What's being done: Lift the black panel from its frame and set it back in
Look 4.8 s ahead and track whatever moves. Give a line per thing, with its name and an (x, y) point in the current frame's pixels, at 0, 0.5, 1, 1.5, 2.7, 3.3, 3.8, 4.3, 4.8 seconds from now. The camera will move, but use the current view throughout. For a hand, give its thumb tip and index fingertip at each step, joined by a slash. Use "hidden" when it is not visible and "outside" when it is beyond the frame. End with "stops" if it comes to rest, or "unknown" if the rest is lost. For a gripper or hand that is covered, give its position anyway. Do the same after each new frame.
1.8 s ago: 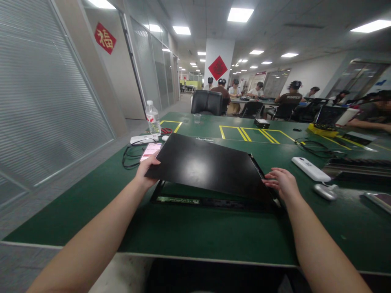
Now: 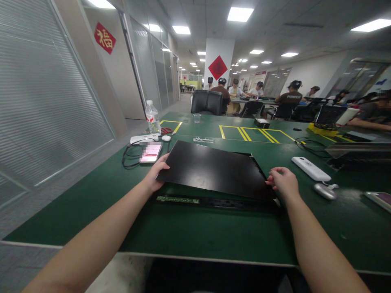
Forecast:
left hand: (169, 168)/(175, 154) (170, 169)/(176, 154) (170, 169)/(176, 154) (170, 170)/(174, 155) (173, 160)/(174, 154) (175, 164)/(175, 156) (177, 168)/(174, 164) (177, 172)/(173, 168) (177, 174)/(173, 169)
right hand: (269, 175)/(271, 172) (268, 176)/(267, 174) (268, 175)/(266, 175) (267, 176)/(264, 176) stops

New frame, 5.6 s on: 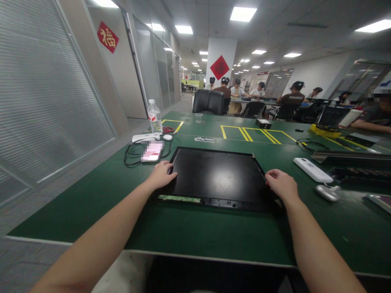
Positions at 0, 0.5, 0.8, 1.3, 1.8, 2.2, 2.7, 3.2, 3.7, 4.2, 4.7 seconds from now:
left hand: (178, 174)/(175, 169) (174, 171)/(174, 166) (170, 170)/(168, 166) (167, 170)/(165, 173) (165, 169)/(166, 173) (167, 166)/(164, 167) (172, 162)/(165, 160) (171, 161)/(166, 159) (173, 164)/(166, 158) (173, 160)/(168, 157) (176, 162)/(174, 160)

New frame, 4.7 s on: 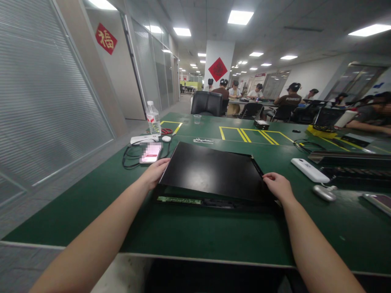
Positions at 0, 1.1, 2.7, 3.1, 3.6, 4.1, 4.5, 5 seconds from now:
black flat panel: (213, 171) (214, 172) (219, 160) (223, 162) (249, 157) (280, 158) (291, 164) (291, 164)
left hand: (175, 163)/(173, 161) (178, 167)/(175, 165) (172, 159)/(170, 154) (170, 155)/(173, 156) (177, 160)/(177, 160) (180, 169)/(175, 173) (179, 170)/(174, 173) (179, 172)/(177, 172)
right hand: (266, 179)/(262, 179) (265, 179)/(262, 179) (271, 168)/(263, 164) (275, 170)/(267, 169) (285, 170)/(283, 162) (296, 171)/(308, 172) (297, 173)/(313, 174) (296, 174)/(312, 174)

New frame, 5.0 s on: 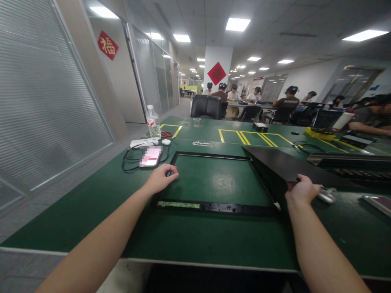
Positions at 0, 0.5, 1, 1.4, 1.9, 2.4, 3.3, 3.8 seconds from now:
black flat panel: (290, 166) (291, 166) (286, 166) (284, 166) (284, 165) (268, 159) (232, 166) (218, 169)
left hand: (178, 175)/(176, 175) (179, 176)/(177, 176) (180, 177)/(178, 177) (180, 178)/(178, 178) (179, 177)/(178, 177) (178, 173)/(176, 170) (167, 161)/(172, 161) (165, 161)/(168, 158)
right hand: (295, 176)/(311, 176) (296, 177)/(311, 178) (290, 176)/(304, 177) (288, 177)/(302, 178) (288, 176)/(301, 175) (284, 170)/(290, 168) (279, 175)/(274, 165) (266, 177)/(257, 168)

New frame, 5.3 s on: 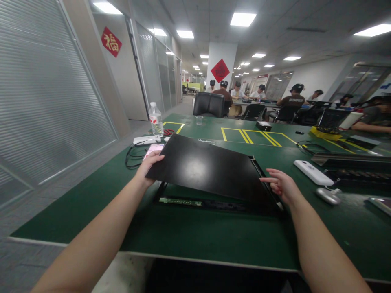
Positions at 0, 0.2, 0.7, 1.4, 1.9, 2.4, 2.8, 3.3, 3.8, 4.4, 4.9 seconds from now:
black flat panel: (210, 169) (210, 170) (213, 170) (215, 172) stops
left hand: (166, 157)/(165, 153) (169, 159)/(166, 154) (173, 163)/(169, 157) (176, 167)/(171, 161) (178, 168)/(172, 162) (178, 169)/(172, 163) (179, 169)/(172, 163) (180, 169)/(173, 163) (180, 169)/(174, 163) (181, 171)/(174, 164) (179, 165)/(173, 163)
right hand: (268, 174)/(267, 170) (270, 173)/(269, 171) (272, 174)/(273, 172) (274, 174)/(274, 174) (273, 175)/(274, 175) (270, 174)/(270, 177) (269, 175)/(269, 178) stops

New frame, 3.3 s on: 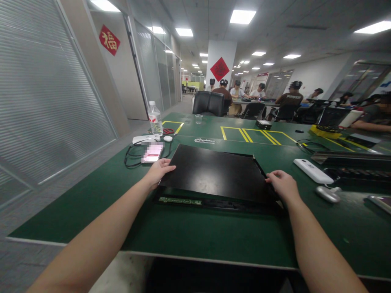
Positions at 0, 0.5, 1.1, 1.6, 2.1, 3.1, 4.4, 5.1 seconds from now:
left hand: (179, 168)/(172, 162) (180, 169)/(173, 163) (181, 170)/(173, 163) (178, 164)/(173, 162) (176, 168)/(174, 167) (173, 172)/(173, 172) (170, 173)/(171, 169) (169, 173)/(166, 173)

